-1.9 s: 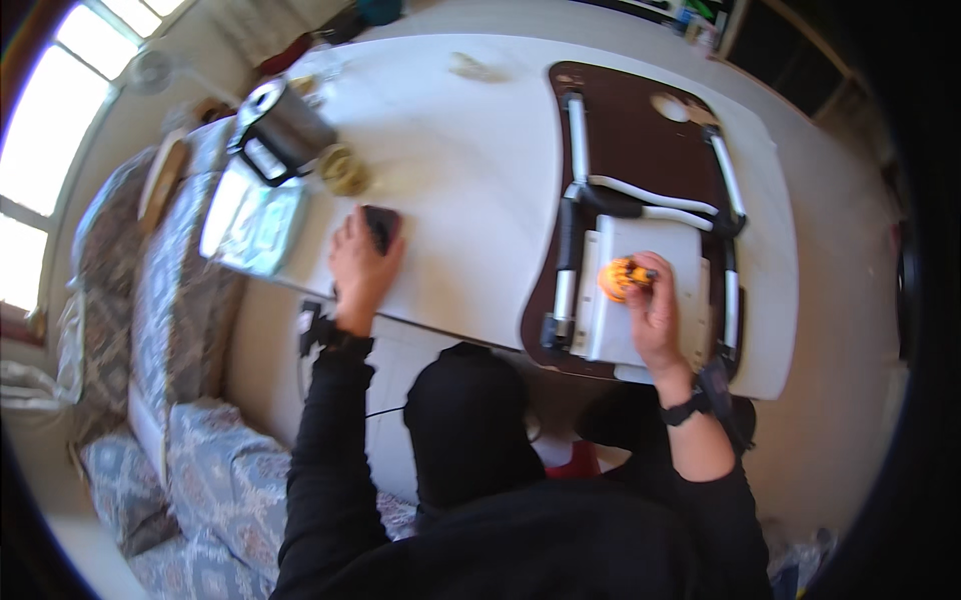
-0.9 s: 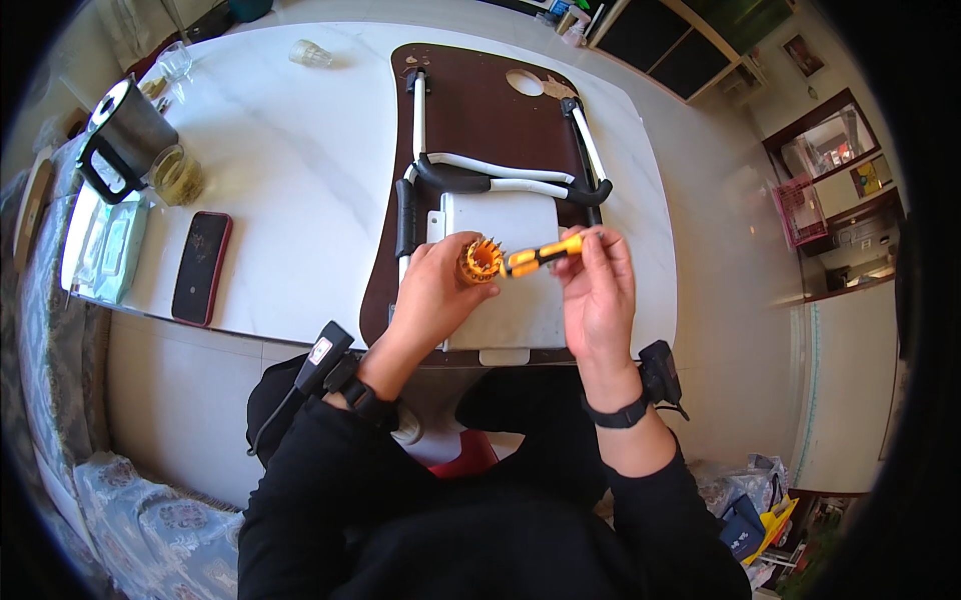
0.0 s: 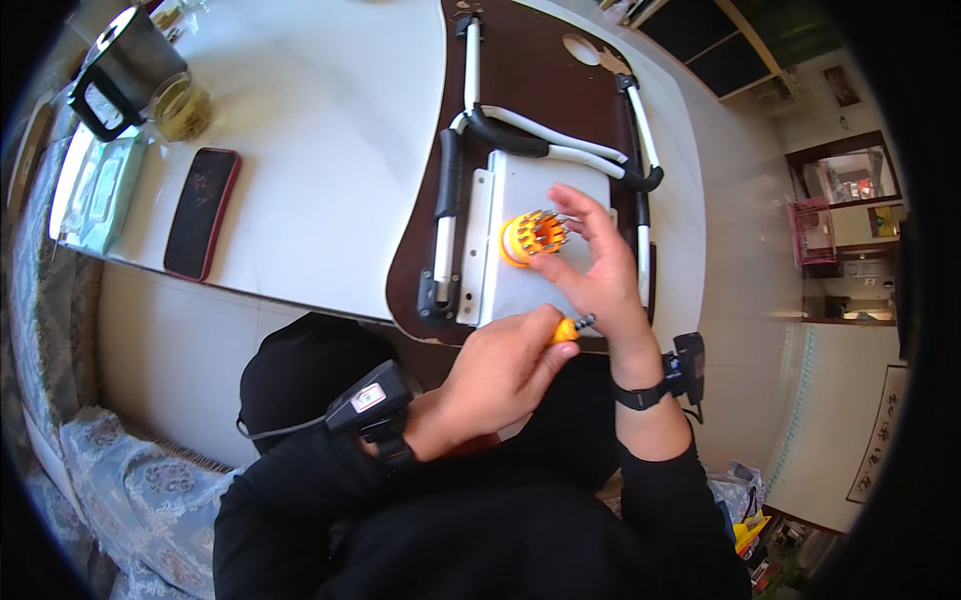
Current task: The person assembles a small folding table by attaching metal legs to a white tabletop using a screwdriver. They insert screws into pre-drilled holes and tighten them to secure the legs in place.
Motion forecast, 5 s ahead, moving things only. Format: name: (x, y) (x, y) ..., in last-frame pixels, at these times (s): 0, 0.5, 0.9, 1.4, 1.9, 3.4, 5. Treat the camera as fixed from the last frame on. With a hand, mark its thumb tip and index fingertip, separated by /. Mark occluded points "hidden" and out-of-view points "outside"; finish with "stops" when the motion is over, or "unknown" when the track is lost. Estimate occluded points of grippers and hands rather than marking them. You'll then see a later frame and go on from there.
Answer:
yellow and black screwdriver handle: (563, 330) (490, 257) (497, 250) (530, 259) (534, 268) hidden (496, 242)
small metal screwdriver bit: hidden (549, 215) (571, 198) (579, 237) (576, 252) hidden (444, 229)
left hand: (570, 351)/(554, 336) (515, 267)/(502, 232) (515, 254)/(509, 237) (544, 276)/(548, 239) (546, 283)/(548, 247) (361, 200)/(359, 184) (400, 208)/(405, 192)
right hand: (535, 257)/(557, 189) (549, 231)/(543, 203) (580, 202)/(574, 192) (583, 242)/(577, 225) (575, 255)/(573, 240) (480, 271)/(472, 269) (491, 251)/(467, 222)

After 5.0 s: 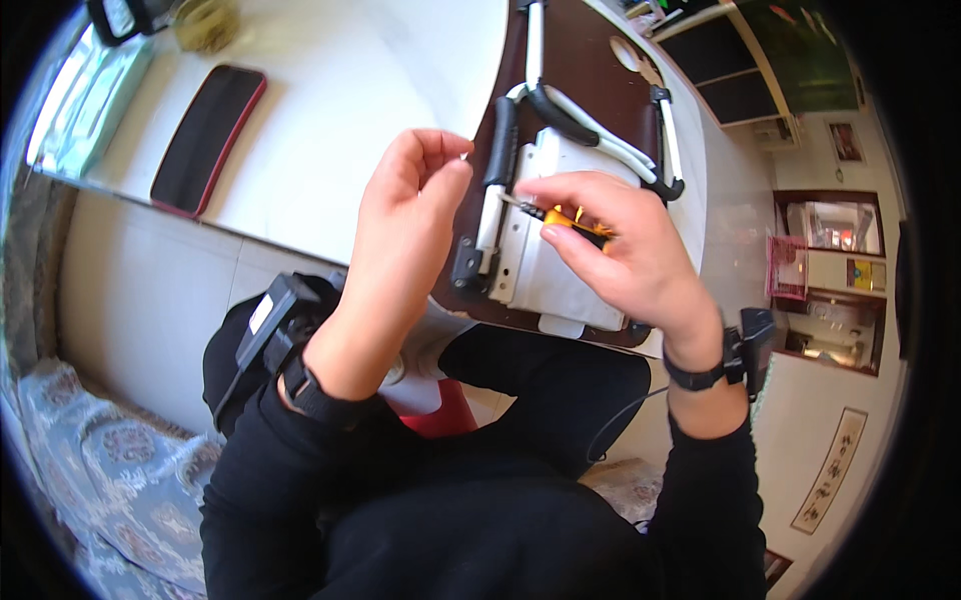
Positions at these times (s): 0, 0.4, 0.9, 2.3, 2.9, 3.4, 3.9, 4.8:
orange screwdriver bit holder: (586, 218) (586, 218) (586, 218) (590, 222) (595, 223) (599, 223) (604, 230) (607, 224)
yellow and black screwdriver handle: (563, 222) (580, 322) (553, 283) (537, 220) (548, 215) stops
small metal screwdriver bit: (509, 198) (616, 316) (654, 234) hidden hidden hidden hidden hidden
left hand: (472, 166)/(473, 151) (603, 344)/(596, 307) (571, 291)/(554, 289) (573, 243)/(560, 214) (584, 240)/(566, 209) (584, 246)/(568, 229) stops
right hand: (555, 230)/(536, 195) (607, 332)/(609, 306) (664, 237)/(662, 232) (608, 206)/(600, 194) (621, 214)/(608, 201) (627, 204)/(610, 195) (622, 229)/(602, 213) (598, 242)/(610, 178)

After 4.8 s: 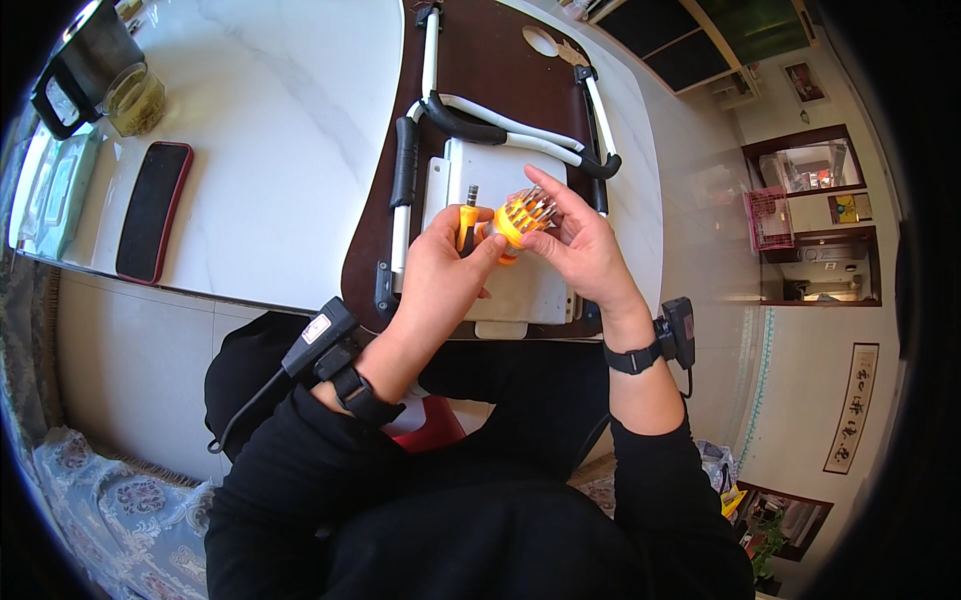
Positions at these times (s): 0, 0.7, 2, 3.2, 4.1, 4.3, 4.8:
orange screwdriver bit holder: (522, 219) (528, 234) hidden hidden (523, 222) (532, 235) (545, 258)
yellow and black screwdriver handle: (467, 223) (520, 251) (497, 226) hidden (491, 214) (488, 219) (488, 239)
left hand: (503, 238)/(492, 225) (507, 262)/(504, 244) (524, 266)/(507, 218) (516, 236)/(508, 217) (543, 258)/(503, 218) (549, 263)/(503, 223) (512, 249)/(510, 228)
right hand: (517, 238)/(524, 171) (520, 265)/(523, 189) (529, 250)/(523, 243) (525, 246)/(518, 227) (583, 205)/(594, 153) (566, 253)/(538, 213) (573, 257)/(534, 246)

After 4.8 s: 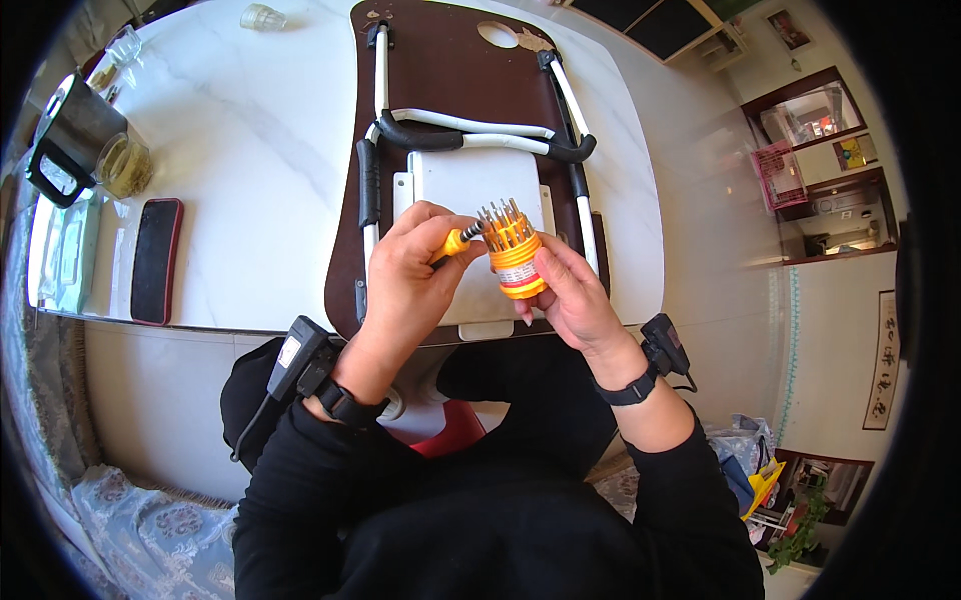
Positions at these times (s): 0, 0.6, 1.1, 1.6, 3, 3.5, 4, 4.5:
orange screwdriver bit holder: (512, 255) (499, 284) (497, 274) (496, 251) (499, 223) (516, 248) stops
yellow and black screwdriver handle: (452, 244) (454, 267) (445, 269) (434, 248) (387, 225) (434, 256) (450, 267) (489, 287)
small metal screwdriver bit: hidden hidden hidden hidden (437, 253) (476, 289) (508, 268) (549, 260)
left hand: (478, 250)/(471, 230) (455, 263)/(464, 252) (461, 266)/(465, 250) (457, 256)/(439, 250) (421, 238)/(416, 233) (465, 275)/(459, 273) (451, 250)/(475, 264) (494, 300)/(504, 284)
right hand: (542, 250)/(505, 243) (521, 271)/(485, 270) (509, 275)/(486, 258) (487, 278)/(498, 234) (490, 247)/(522, 217) (509, 314)/(530, 272) (515, 278)/(499, 258) (560, 266)/(557, 251)

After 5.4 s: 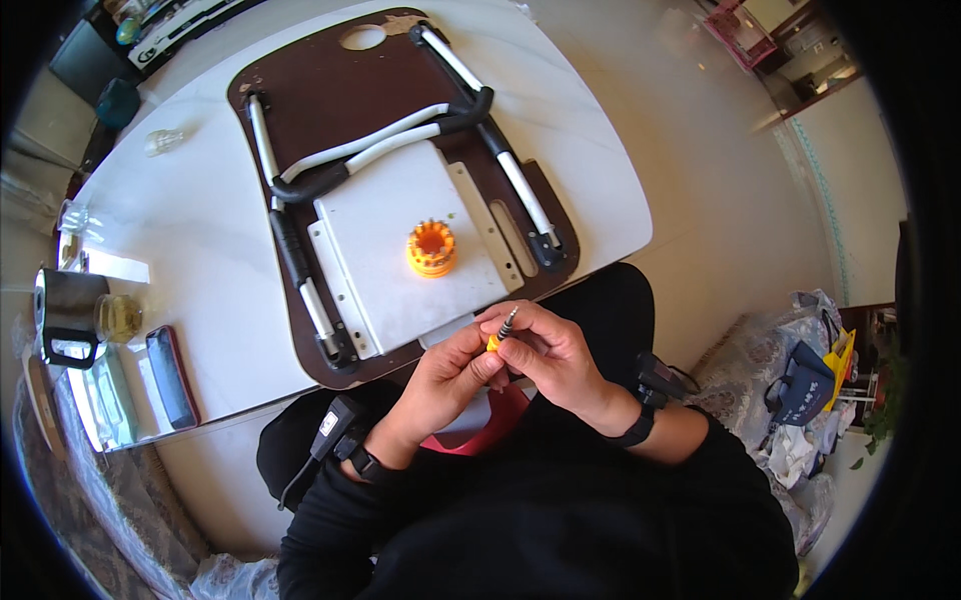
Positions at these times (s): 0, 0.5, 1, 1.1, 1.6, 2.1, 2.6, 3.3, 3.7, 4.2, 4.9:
yellow and black screwdriver handle: (494, 343) (583, 258) (569, 223) (564, 221) (559, 216) hidden hidden hidden hidden hidden hidden
small metal screwdriver bit: (512, 313) (560, 234) (538, 234) (537, 234) (533, 233) hidden hidden hidden hidden hidden hidden
left hand: (501, 356)/(514, 344) (524, 344)/(526, 334) (527, 339)/(527, 332) (527, 337)/(526, 333) (525, 338)/(523, 336) (531, 321)/(534, 312) (436, 299)/(393, 279) (195, 356)/(150, 358) (186, 348)/(141, 351) (186, 346)/(143, 348) (180, 343)/(133, 348)
right hand: (504, 346)/(489, 338) (584, 271)/(578, 246) (567, 228)/(562, 223) (565, 225)/(558, 222) (558, 223)/(559, 218) (556, 231)/(562, 224) (528, 216)/(537, 209) (539, 209)/(552, 205) (539, 214)/(554, 208) (538, 213)/(552, 207) (532, 210)/(530, 206)

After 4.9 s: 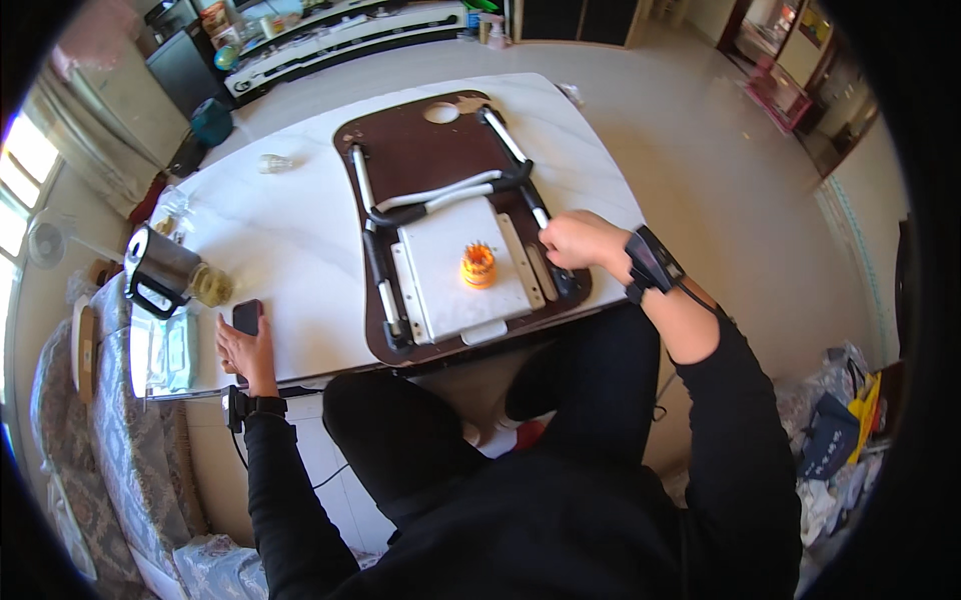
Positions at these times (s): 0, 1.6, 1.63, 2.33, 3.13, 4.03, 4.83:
orange screwdriver bit holder: (478, 265) (478, 265) (478, 265) (478, 265) (478, 265) (384, 238) (282, 247)
left hand: (260, 321)/(217, 313) (267, 319)/(222, 307) (266, 322)/(225, 309) (563, 276)/(561, 260) (568, 265)/(567, 261) (411, 248)/(378, 234) (464, 264)/(462, 243)
right hand: (557, 252)/(557, 250) (557, 251)/(561, 250) (558, 251)/(562, 249) (567, 258)/(564, 246) (573, 264)/(594, 257) (582, 265)/(595, 252) (585, 260)/(591, 255)

